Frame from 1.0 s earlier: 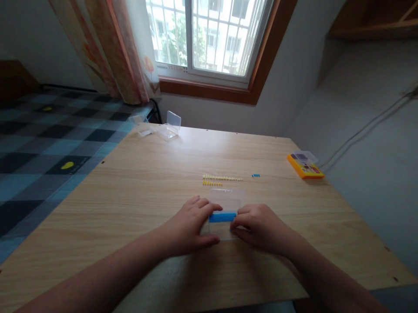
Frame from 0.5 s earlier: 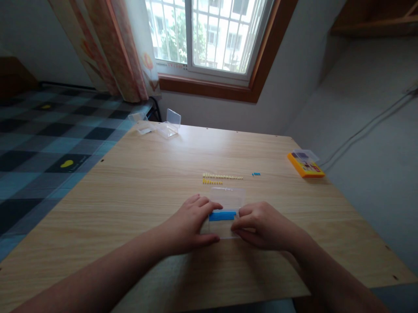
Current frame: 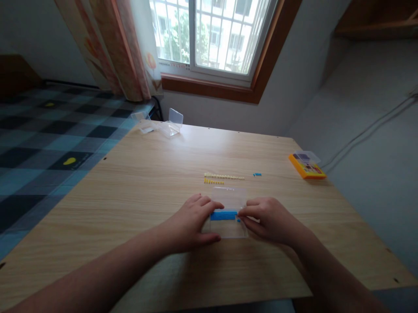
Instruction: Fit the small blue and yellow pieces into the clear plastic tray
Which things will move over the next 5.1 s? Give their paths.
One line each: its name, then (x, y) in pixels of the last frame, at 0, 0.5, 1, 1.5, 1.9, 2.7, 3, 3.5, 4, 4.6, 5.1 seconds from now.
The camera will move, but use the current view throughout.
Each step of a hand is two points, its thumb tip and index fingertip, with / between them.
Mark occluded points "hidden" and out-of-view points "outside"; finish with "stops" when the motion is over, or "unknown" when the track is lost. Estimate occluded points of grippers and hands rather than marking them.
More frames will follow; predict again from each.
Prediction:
small blue piece: (254, 175) (254, 175) (254, 175) (254, 175) (254, 175) (254, 175) (254, 175) (254, 175) (254, 179) (258, 181) (233, 219)
right hand: (244, 218)/(240, 223) (244, 220)/(245, 227) (244, 223)/(245, 231) (244, 220)/(242, 225) (246, 221)/(243, 227) (246, 220)/(240, 225) (251, 200)/(245, 200) (262, 177)/(257, 171) (255, 181)/(252, 179) (260, 181)/(257, 182) (238, 220)/(234, 225)

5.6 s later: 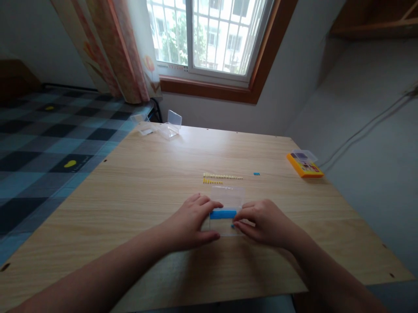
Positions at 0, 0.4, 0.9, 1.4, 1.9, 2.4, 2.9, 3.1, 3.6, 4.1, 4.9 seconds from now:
small blue piece: (233, 226) (233, 228) (236, 218) (236, 217) (236, 217) (236, 216) (237, 216) hidden hidden hidden hidden
left hand: (216, 236)/(223, 211) (216, 237)/(222, 211) (216, 238)/(222, 211) (217, 238)/(223, 210) (216, 237)/(223, 210) (216, 237)/(223, 210) (215, 236)/(219, 225) (217, 237)/(220, 226) (217, 236)/(222, 224) stops
right hand: (238, 224)/(235, 228) (244, 231)/(238, 237) (246, 221)/(238, 225) (245, 220)/(239, 224) (245, 219)/(238, 222) (246, 219)/(241, 225) (246, 218)/(244, 224) (244, 217)/(246, 223) (244, 217)/(245, 222) (245, 217)/(247, 223) (245, 222)/(240, 226)

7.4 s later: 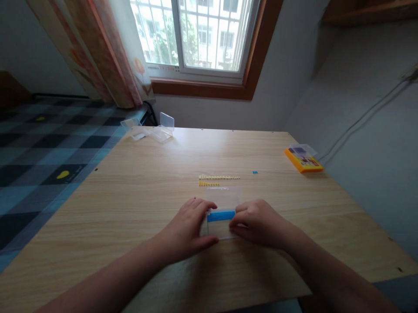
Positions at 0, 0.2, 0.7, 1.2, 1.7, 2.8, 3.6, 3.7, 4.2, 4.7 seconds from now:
small blue piece: (231, 227) (231, 228) (234, 225) (234, 219) (235, 220) (233, 221) (232, 220) (232, 220) hidden hidden
right hand: (235, 226)/(234, 232) (238, 228)/(235, 232) (244, 228)/(237, 233) (243, 223)/(236, 226) (244, 222)/(237, 226) (244, 225)/(239, 232) (241, 226)/(235, 230) (241, 225)/(235, 230) (249, 209)/(242, 212) (262, 174)/(258, 168)

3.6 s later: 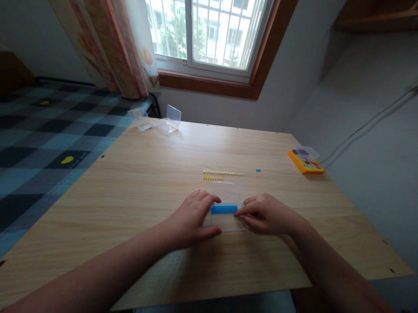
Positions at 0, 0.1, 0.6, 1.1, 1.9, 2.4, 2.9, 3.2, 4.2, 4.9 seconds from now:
small blue piece: (257, 170) (257, 170) (257, 170) (257, 170) (253, 179) (253, 182) (256, 181) (255, 180) (218, 217) (216, 217)
left hand: (217, 231)/(220, 206) (217, 231)/(220, 207) (217, 231)/(220, 207) (215, 227)/(220, 205) (216, 229)/(219, 206) (216, 229)/(219, 205) (215, 228)/(215, 219) (217, 228)/(216, 218) (218, 232)/(221, 198) (221, 230)/(222, 199)
right hand: (243, 219)/(236, 223) (243, 219)/(236, 223) (252, 203)/(245, 206) (265, 172)/(261, 166) (254, 180)/(251, 182) (255, 183)/(252, 181) (256, 181)/(254, 183) (256, 181)/(254, 183) (223, 221)/(229, 227) (224, 228)/(219, 225)

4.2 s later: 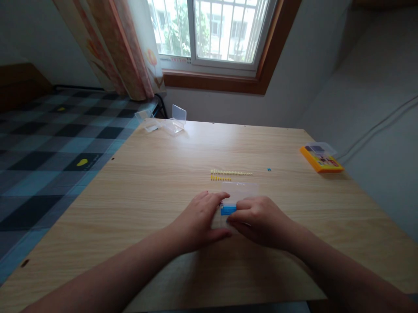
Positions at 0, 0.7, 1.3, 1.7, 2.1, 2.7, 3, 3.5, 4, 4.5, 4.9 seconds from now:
left hand: (227, 234)/(229, 199) (230, 232)/(230, 200) (230, 232)/(230, 200) (229, 232)/(230, 200) (229, 232)/(228, 205) (218, 224)/(222, 221) (221, 230)/(219, 224) (224, 229)/(219, 224) (220, 230)/(218, 224) (223, 228)/(224, 209) (223, 229)/(227, 203)
right hand: (232, 223)/(239, 229) (233, 230)/(228, 227) (231, 228)/(227, 226) (232, 228)/(226, 226) (232, 227)/(228, 227) (235, 230)/(238, 232) (232, 232)/(241, 235) (232, 232)/(239, 235) (233, 232)/(242, 236) (236, 232)/(242, 236) (238, 232)/(243, 235)

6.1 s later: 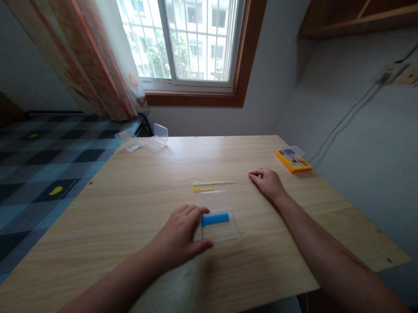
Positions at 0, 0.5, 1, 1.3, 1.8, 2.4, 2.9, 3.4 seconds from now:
small blue piece: (250, 176) (217, 232) (216, 234) (214, 239) (213, 237) (207, 233) stops
right hand: (251, 174)/(249, 175) (222, 235)/(222, 238) (223, 233)/(225, 238) (226, 234)/(218, 243) (226, 234)/(220, 242) (222, 236)/(217, 240) stops

